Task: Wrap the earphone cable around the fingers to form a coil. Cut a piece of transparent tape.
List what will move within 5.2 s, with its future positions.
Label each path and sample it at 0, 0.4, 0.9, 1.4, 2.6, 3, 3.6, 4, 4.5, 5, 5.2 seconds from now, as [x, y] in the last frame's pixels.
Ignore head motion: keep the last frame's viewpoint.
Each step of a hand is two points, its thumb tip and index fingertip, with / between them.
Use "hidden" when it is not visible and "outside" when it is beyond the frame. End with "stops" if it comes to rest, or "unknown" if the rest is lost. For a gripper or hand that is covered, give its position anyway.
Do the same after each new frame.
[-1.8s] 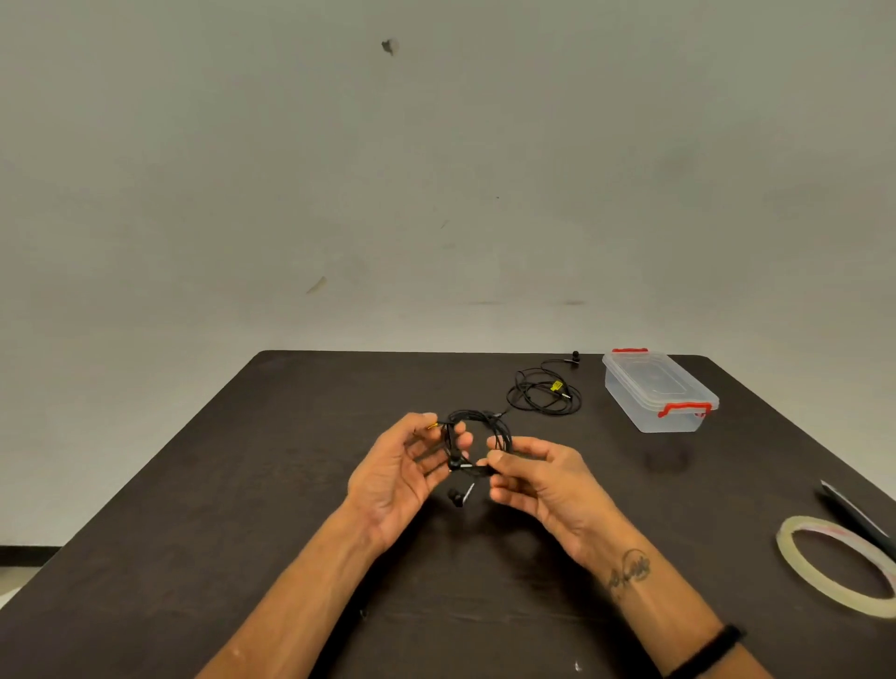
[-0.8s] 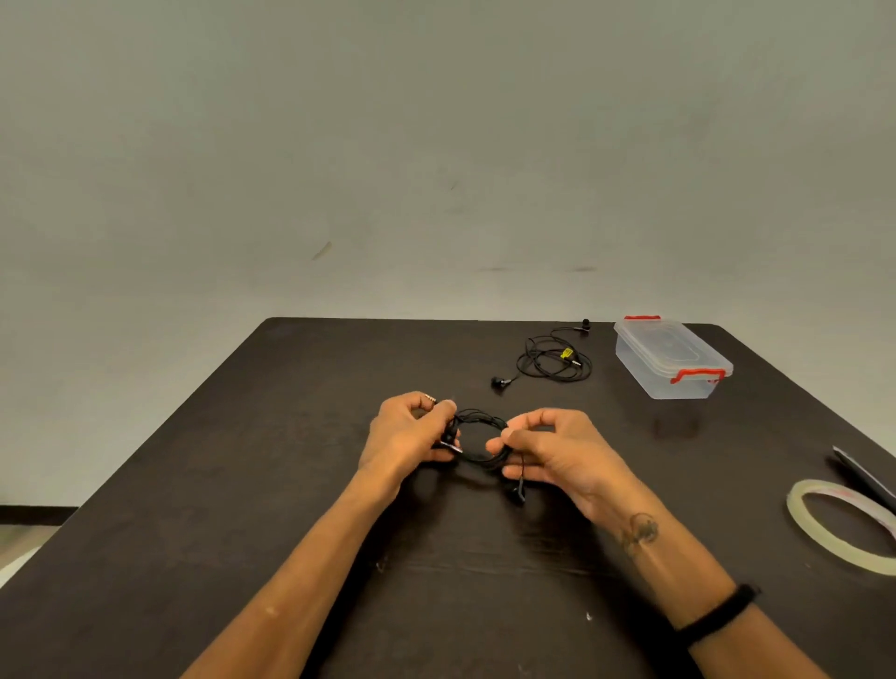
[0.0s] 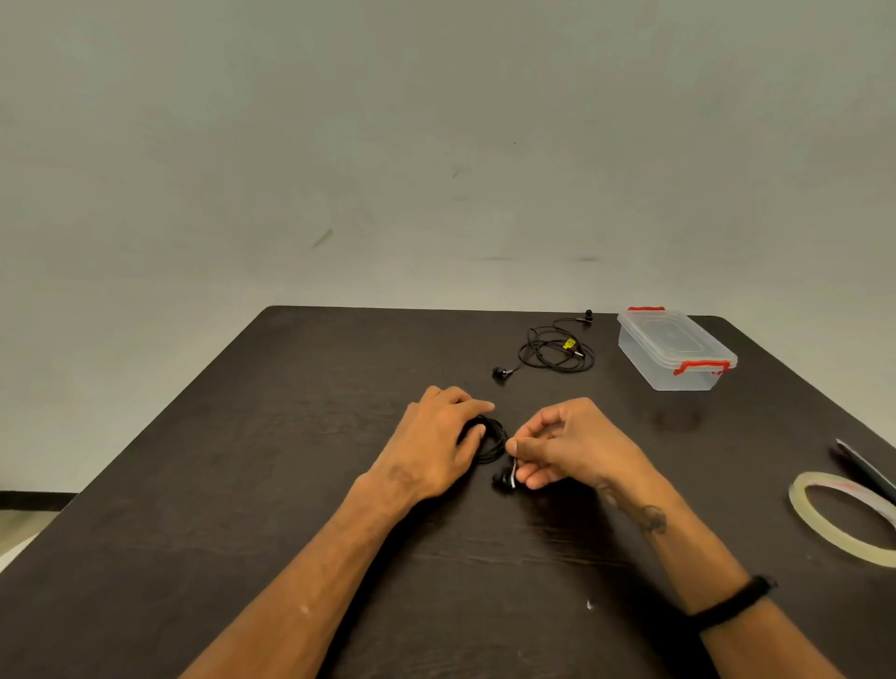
roll of transparent tape: [851, 518] [851, 518] [851, 518] [851, 518] [688, 482] [688, 471] [697, 484] [694, 480] [690, 478] [696, 469] [694, 470]
left hand: [484, 424]/[493, 399] [464, 414]/[480, 407] [485, 389]/[483, 392] [776, 574]/[744, 500] [643, 486]/[663, 469] [638, 475]/[659, 466] [638, 461]/[654, 466] [636, 463]/[642, 472] [639, 461]/[643, 482] [636, 451]/[667, 458] [652, 464]/[665, 456]
right hand: [509, 450]/[516, 453] [481, 467]/[495, 445] [504, 458]/[524, 455] [895, 507]/outside [689, 538]/[691, 526] [692, 531]/[686, 511] [703, 529]/[687, 500] [698, 539]/[679, 509] [700, 538]/[679, 514] [698, 536]/[688, 506] [691, 540]/[682, 508]

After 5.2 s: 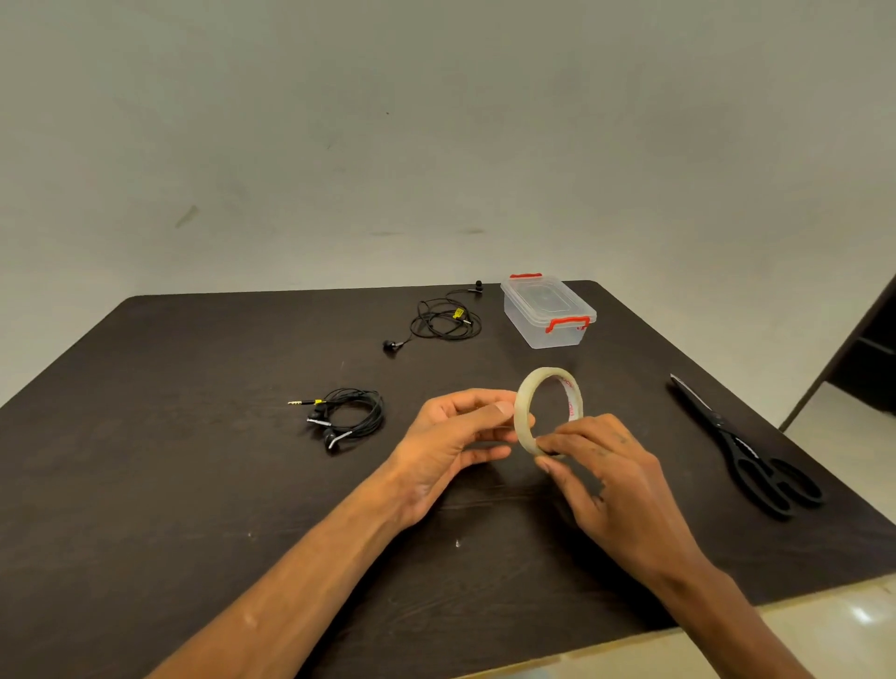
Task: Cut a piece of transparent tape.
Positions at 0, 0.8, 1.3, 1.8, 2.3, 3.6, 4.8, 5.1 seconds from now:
roll of transparent tape: [549, 412] [509, 406] [510, 417] [510, 416] [513, 415] outside [449, 376] [453, 372]
left hand: [508, 410]/[522, 402] [491, 398]/[512, 404] [486, 413]/[505, 412] [488, 409]/[504, 414] [487, 415]/[505, 414] outside [430, 382]/[455, 390] [430, 380]/[462, 386]
right hand: [545, 472]/[538, 445] [485, 447]/[500, 344] [490, 449]/[507, 359] [493, 445]/[510, 361] [492, 445]/[514, 356] [397, 645]/[395, 667] [463, 322]/[474, 379] [469, 318]/[472, 378]

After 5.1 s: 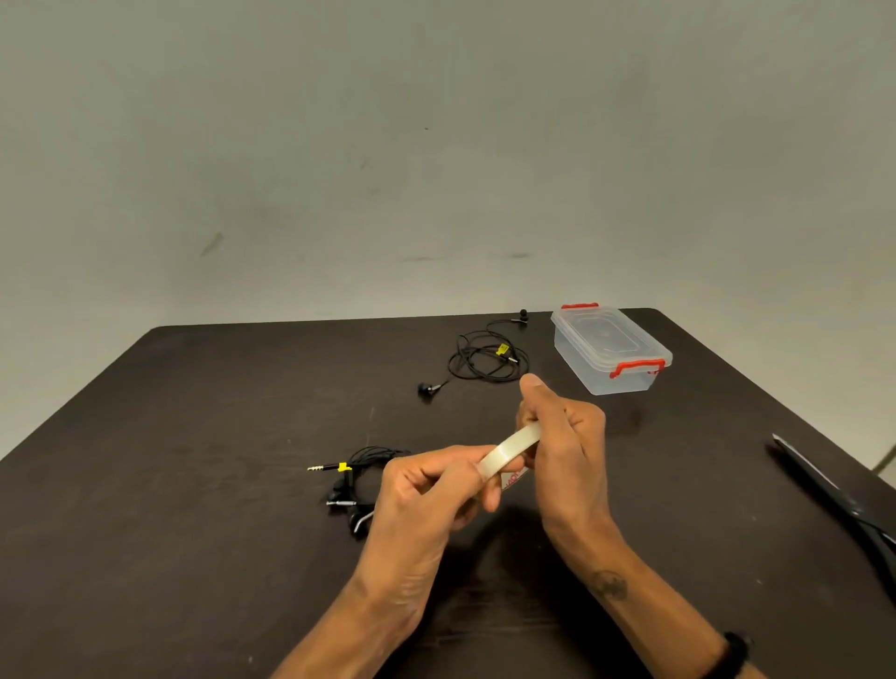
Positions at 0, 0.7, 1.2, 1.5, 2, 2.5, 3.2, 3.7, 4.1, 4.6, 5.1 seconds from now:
roll of transparent tape: [512, 455] [507, 457] [503, 460] [517, 453] [511, 459] [518, 458] [497, 472] [495, 473] [508, 461] [510, 446] [503, 457]
left hand: [486, 472]/[524, 472] [486, 469]/[497, 487] [477, 477]/[503, 484] [491, 449]/[512, 468] [484, 472]/[511, 474] [495, 472]/[527, 472] [489, 477]/[500, 513] [479, 493]/[507, 516] [510, 456]/[514, 467] [484, 461]/[487, 446] [472, 464]/[474, 476]
right hand: [529, 378]/[532, 452] [528, 382]/[519, 452] [532, 386]/[517, 449] [540, 383]/[528, 451] [533, 387]/[530, 455] [541, 384]/[533, 452] [518, 393]/[526, 472] [523, 395]/[525, 471] [534, 388]/[541, 464] [523, 389]/[534, 437] [501, 408]/[520, 450]

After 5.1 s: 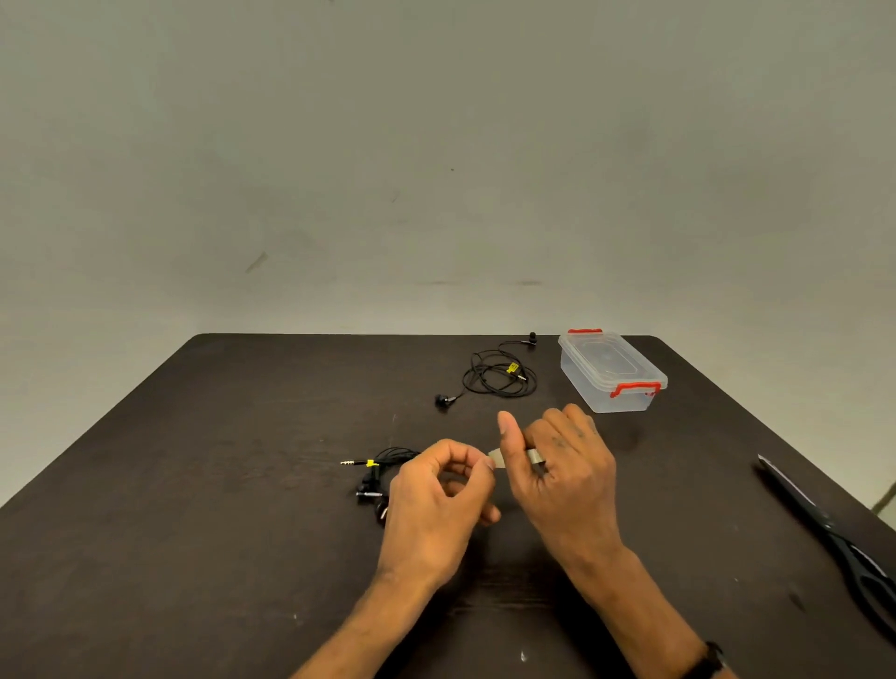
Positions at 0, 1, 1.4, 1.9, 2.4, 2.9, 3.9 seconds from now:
roll of transparent tape: [512, 458] [758, 574] [748, 575] stops
black scissors: [837, 539] [837, 539] [865, 565] outside outside [793, 666] outside
piece of transparent tape: hidden [673, 554] [666, 551] [671, 565] [653, 557] [655, 556] [632, 501]
left hand: [486, 461]/[487, 471] [643, 537]/[637, 541] [628, 540]/[626, 545] [628, 550]/[638, 547] [620, 550]/[637, 551] [621, 543]/[639, 547] [653, 518]/[632, 502]
right hand: [513, 413]/[528, 451] [828, 603]/[806, 558] outside outside/[881, 566] [882, 610]/outside [840, 604]/outside outside

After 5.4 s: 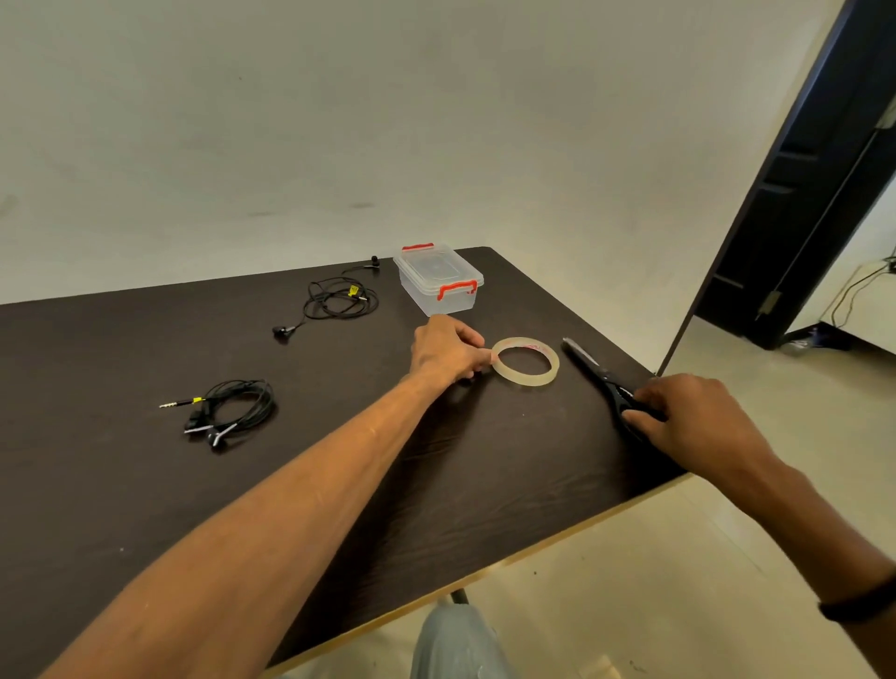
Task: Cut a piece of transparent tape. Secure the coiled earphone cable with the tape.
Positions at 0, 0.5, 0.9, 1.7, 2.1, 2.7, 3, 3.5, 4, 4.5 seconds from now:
coiled black earphones: [232, 409] [232, 409] [232, 409] [232, 409] [232, 409] [232, 409] [232, 409] [232, 399] [236, 382] [234, 380]
roll of transparent tape: [525, 361] [524, 361] [530, 379] stops
black scissors: [613, 391] [604, 396] [596, 400] [596, 400] [596, 400] [596, 400] hidden hidden hidden hidden
piece of transparent tape: [486, 356] [475, 364] [458, 370] [351, 431] [314, 457] [285, 365] [275, 337] [276, 339] [272, 342] [256, 350]
left hand: [492, 356]/[479, 346] [476, 362]/[474, 358] [450, 374]/[457, 363] [329, 432]/[356, 423] [258, 442]/[302, 461] [245, 421]/[242, 399] [240, 381]/[250, 348] [234, 374]/[237, 366] [241, 352]/[251, 352] [230, 350]/[246, 348]
right hand: [623, 418]/[633, 413] [563, 385]/[542, 352] [531, 405]/[529, 399] [365, 447]/[358, 423] [335, 459]/[320, 450] [295, 360]/[304, 341] [285, 325]/[288, 306] [286, 328]/[293, 310] [282, 329]/[284, 313] [264, 344]/[258, 325]

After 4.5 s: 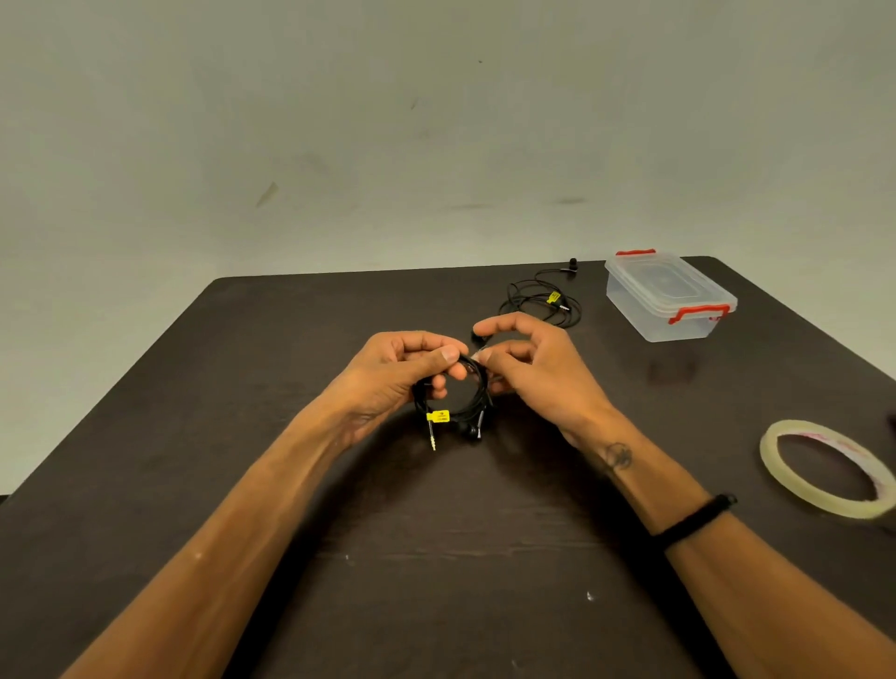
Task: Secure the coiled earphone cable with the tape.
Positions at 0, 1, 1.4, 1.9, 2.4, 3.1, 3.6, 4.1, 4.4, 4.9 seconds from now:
coiled black earphones: [454, 392] [458, 391] [451, 382] [453, 372] [455, 373] [467, 379] [470, 395] [447, 377] [455, 380] [440, 392]
piece of transparent tape: [473, 360] [465, 357] [452, 347] [453, 343] [458, 339] [468, 342] [474, 358] [450, 346] [456, 348] [440, 359]
left hand: [450, 357]/[463, 356] [456, 349]/[459, 367] [443, 326]/[452, 350] [438, 325]/[451, 359] [448, 325]/[457, 348] [463, 343]/[469, 363] [475, 345]/[480, 380] [430, 318]/[441, 360] [459, 355]/[459, 332] [439, 365]/[435, 328]
right hand: [483, 354]/[478, 332] [480, 351]/[478, 327] [459, 355]/[462, 336] [449, 376]/[470, 337] [464, 346]/[470, 329] [481, 350]/[481, 341] [479, 366]/[477, 347] [464, 360]/[478, 347] [471, 363]/[482, 358] [455, 376]/[464, 359]

